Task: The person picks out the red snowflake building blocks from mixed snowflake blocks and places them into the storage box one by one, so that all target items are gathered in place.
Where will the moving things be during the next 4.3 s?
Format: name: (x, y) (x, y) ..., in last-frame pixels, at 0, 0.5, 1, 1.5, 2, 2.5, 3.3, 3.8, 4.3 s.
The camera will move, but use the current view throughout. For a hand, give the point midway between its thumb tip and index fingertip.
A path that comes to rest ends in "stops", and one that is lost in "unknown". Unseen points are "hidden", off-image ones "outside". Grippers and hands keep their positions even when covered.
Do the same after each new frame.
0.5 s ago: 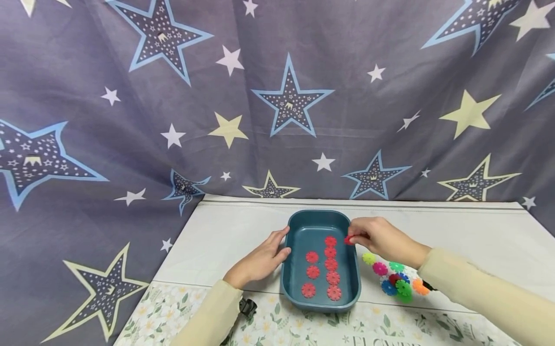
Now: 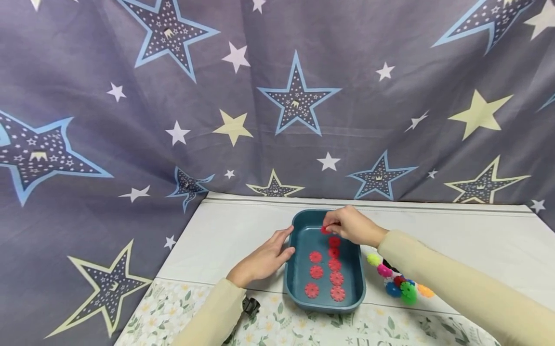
red snowflake block: (326, 230) (317, 241) stops
red snowflake block: (399, 282) (399, 282) (399, 282) (399, 282) (399, 282) (404, 284) (360, 237) (320, 235) (317, 237)
right hand: (320, 229) (310, 237) (309, 241) (330, 225) (392, 268) (391, 288) (356, 237) (315, 230) (313, 231)

